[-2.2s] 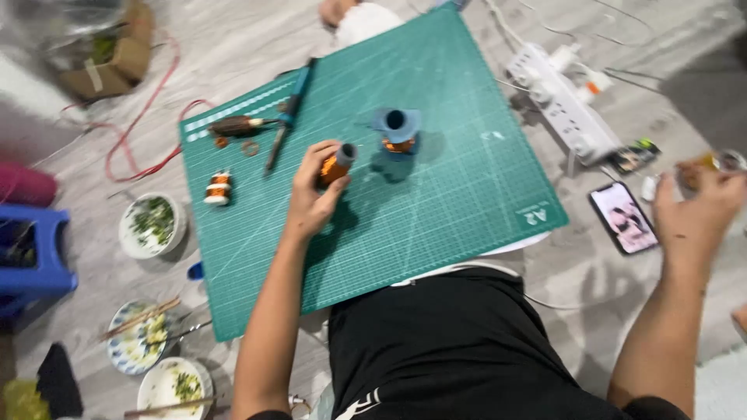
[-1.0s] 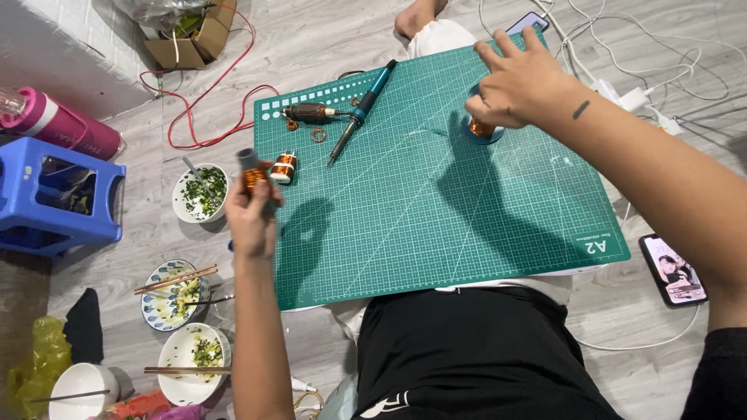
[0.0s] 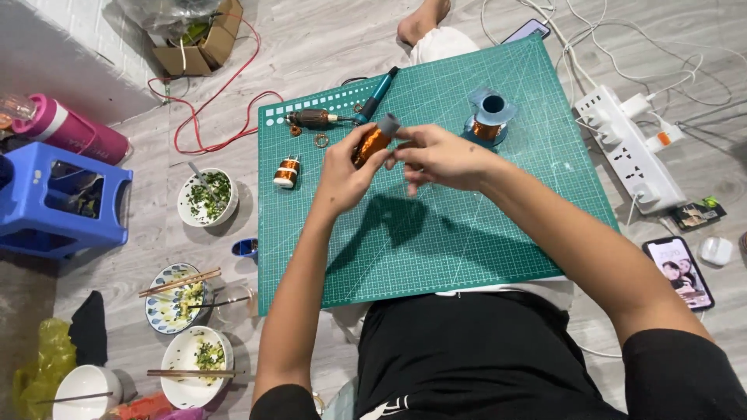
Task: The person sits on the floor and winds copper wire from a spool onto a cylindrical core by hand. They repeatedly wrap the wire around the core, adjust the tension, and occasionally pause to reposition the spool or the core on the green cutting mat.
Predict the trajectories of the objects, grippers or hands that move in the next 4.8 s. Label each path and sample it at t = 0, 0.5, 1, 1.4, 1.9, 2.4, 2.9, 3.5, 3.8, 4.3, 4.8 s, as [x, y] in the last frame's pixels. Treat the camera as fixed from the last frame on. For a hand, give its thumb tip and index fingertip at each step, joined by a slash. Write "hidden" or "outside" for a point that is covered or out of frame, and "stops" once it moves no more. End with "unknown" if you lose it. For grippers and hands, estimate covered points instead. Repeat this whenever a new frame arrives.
gray tube core wound with copper wire: [372, 141] [382, 145] [418, 174] [403, 158] [398, 151] [424, 175] [392, 146] [426, 178] [413, 163] [385, 171] [246, 189]
blue spool of copper wire: [488, 119] [488, 119] [488, 119] [488, 119] [488, 119] [488, 119] [488, 119] [488, 119] [488, 119] [463, 144] [484, 112]
left hand: [384, 151]/[378, 124] [392, 156]/[384, 133] [418, 185]/[415, 157] [398, 166]/[396, 154] [399, 155]/[391, 146] [418, 182]/[417, 168] [395, 159]/[384, 141] [413, 182]/[432, 156] [423, 178]/[424, 147] [402, 184]/[396, 153] [260, 191]/[253, 174]
right hand: [398, 155]/[384, 132] [412, 161]/[407, 162] [430, 149]/[420, 157] [428, 166]/[410, 167] [423, 178]/[414, 184] [435, 143]/[433, 150] [425, 173]/[419, 171] [439, 141]/[436, 142] [457, 123]/[442, 126] [471, 117]/[499, 132] [499, 85]/[517, 96]

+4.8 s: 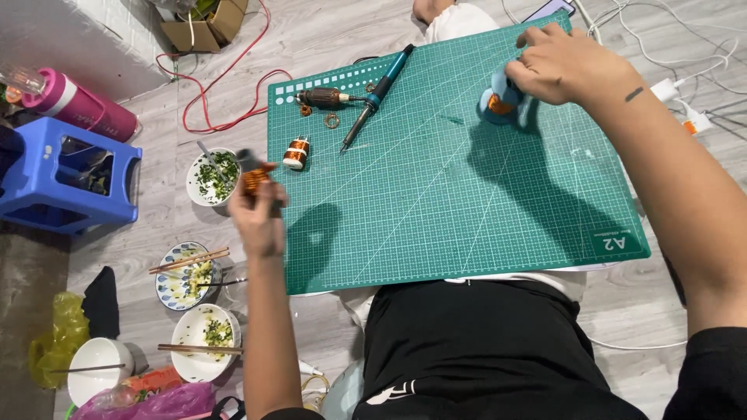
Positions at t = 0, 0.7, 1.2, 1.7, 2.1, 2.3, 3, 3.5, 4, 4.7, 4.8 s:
gray tube core wound with copper wire: [254, 177] [288, 173] [406, 175] [444, 209] [432, 201] [445, 224] [415, 160] [435, 189] [435, 205] [388, 180] [383, 184]
blue spool of copper wire: [503, 99] [496, 105] [497, 102] [497, 102] [497, 102] [497, 102] [497, 102] [497, 102] [497, 102] [497, 102] [469, 173]
left hand: [268, 180]/[262, 162] [312, 185]/[300, 155] [419, 187]/[415, 159] [438, 220]/[433, 200] [420, 207]/[421, 192] [438, 233]/[438, 212] [411, 174]/[400, 155] [435, 201]/[427, 175] [417, 207]/[430, 185] [405, 194]/[405, 163] [397, 197]/[401, 167]
right hand: [519, 70]/[537, 82] [480, 66]/[515, 72] [433, 185]/[446, 201] [454, 179]/[447, 183] [453, 198]/[442, 196] [457, 174]/[436, 170] [443, 183]/[438, 184] [455, 173]/[447, 167] [449, 165]/[454, 166] [478, 148]/[432, 136] [478, 152]/[433, 136]

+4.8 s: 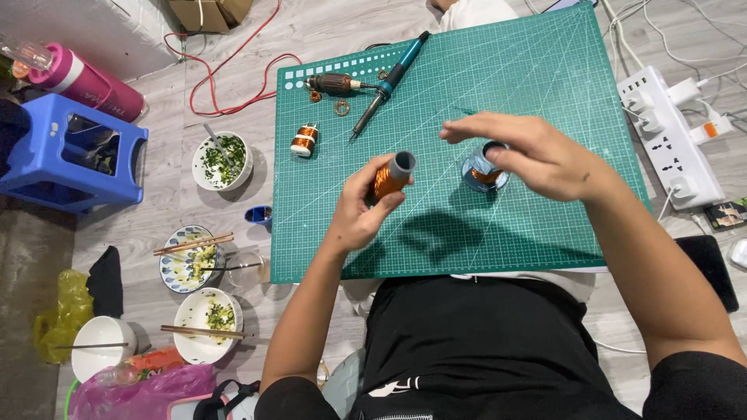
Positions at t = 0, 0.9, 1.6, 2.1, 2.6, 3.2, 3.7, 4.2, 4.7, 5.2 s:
gray tube core wound with copper wire: [391, 177] [429, 205] [386, 161] [451, 243] [450, 237] [426, 212] [436, 215] [440, 230] [423, 200] [426, 190]
left hand: [406, 191]/[411, 160] [421, 211]/[428, 191] [395, 175]/[393, 143] [443, 252]/[443, 240] [453, 246]/[454, 233] [419, 225]/[415, 206] [425, 229]/[425, 210] [450, 247]/[452, 210] [439, 209]/[439, 194] [435, 191]/[424, 170]
right hand: [492, 146]/[446, 129] [474, 204]/[446, 204] [468, 253]/[436, 245] [486, 216]/[455, 213] [477, 223]/[456, 222] [467, 228]/[451, 240] [448, 239]/[453, 239] [461, 216]/[467, 217] [462, 205]/[459, 202] [465, 200]/[458, 200]

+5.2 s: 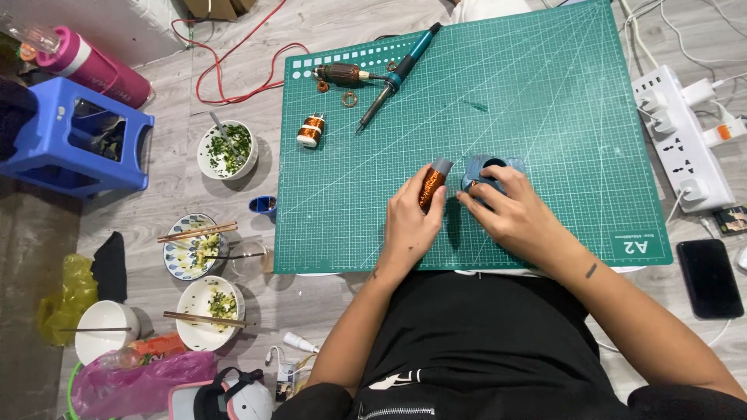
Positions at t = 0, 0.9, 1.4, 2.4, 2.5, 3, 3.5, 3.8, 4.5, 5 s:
gray tube core wound with copper wire: [432, 186] [397, 175] [399, 168] [464, 140] [464, 142] [465, 143] [464, 141] [462, 142] [463, 143] [470, 144]
blue spool of copper wire: [489, 178] [471, 197] [459, 200] [471, 203] stops
left hand: [442, 187]/[431, 165] [400, 169]/[401, 151] [408, 173]/[399, 141] [462, 157]/[456, 115] [462, 157]/[456, 119] [463, 161]/[459, 122] [463, 157]/[455, 121] [463, 158]/[453, 123] [463, 157]/[457, 122] [470, 157]/[466, 121]
right hand: [472, 197]/[465, 196] [471, 224]/[458, 155] [470, 218]/[447, 194] [494, 211]/[489, 192] [504, 195]/[500, 189] [492, 236]/[491, 239] [471, 233]/[475, 245] [459, 232]/[467, 250] [477, 231]/[478, 248] [511, 194]/[498, 201]

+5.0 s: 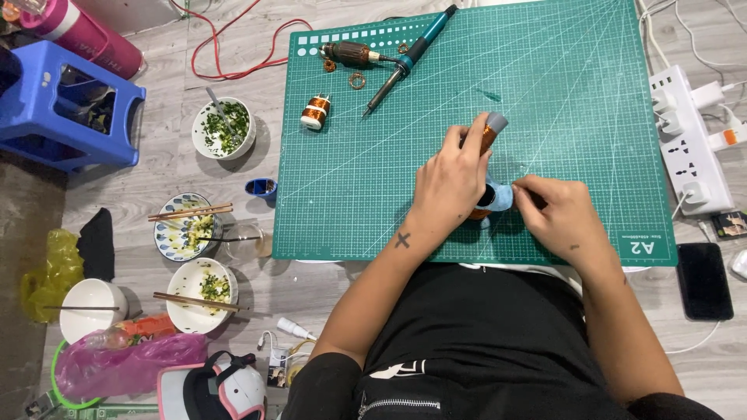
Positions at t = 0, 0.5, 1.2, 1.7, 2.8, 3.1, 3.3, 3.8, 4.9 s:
right hand: [525, 191]/[511, 197] [516, 178]/[512, 172] [500, 202]/[501, 203] [490, 205]/[505, 213] [491, 211]/[494, 215] [493, 214]/[491, 210] [491, 205]/[498, 198] [496, 206]/[489, 201] [489, 212]/[493, 199]

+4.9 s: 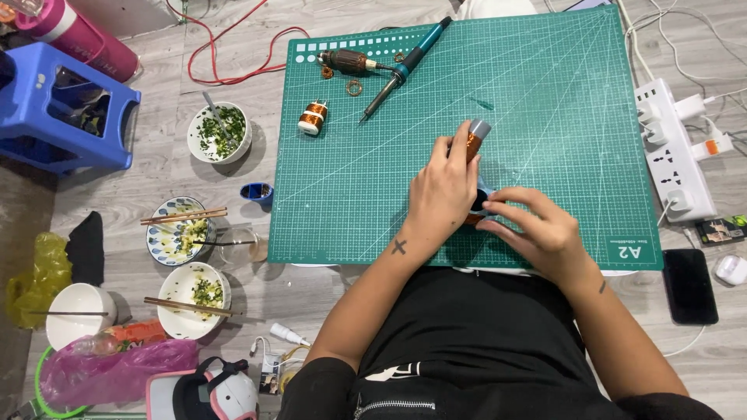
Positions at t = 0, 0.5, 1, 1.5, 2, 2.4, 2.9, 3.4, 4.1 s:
gray tube core wound with copper wire: [472, 144] [439, 139] [358, 126] [227, 135] [334, 138] [423, 124] [435, 126] [460, 147] [466, 148]
blue spool of copper wire: [479, 207] [473, 204] [529, 164] [548, 108] [576, 94] stops
left hand: [474, 157]/[467, 120] [451, 144]/[437, 109] [369, 130]/[351, 101] [240, 131]/[214, 111] [347, 151]/[345, 112] [434, 134]/[438, 103] [439, 139]/[432, 114] [452, 160]/[456, 131] [459, 158]/[465, 131]
right hand: [484, 217]/[487, 204] [456, 220]/[481, 215] [530, 141]/[578, 176] [568, 76]/[583, 89] [524, 69]/[544, 61] [431, 143]/[435, 140] [469, 141]/[471, 145] [472, 121]/[461, 121] [484, 109]/[475, 110]

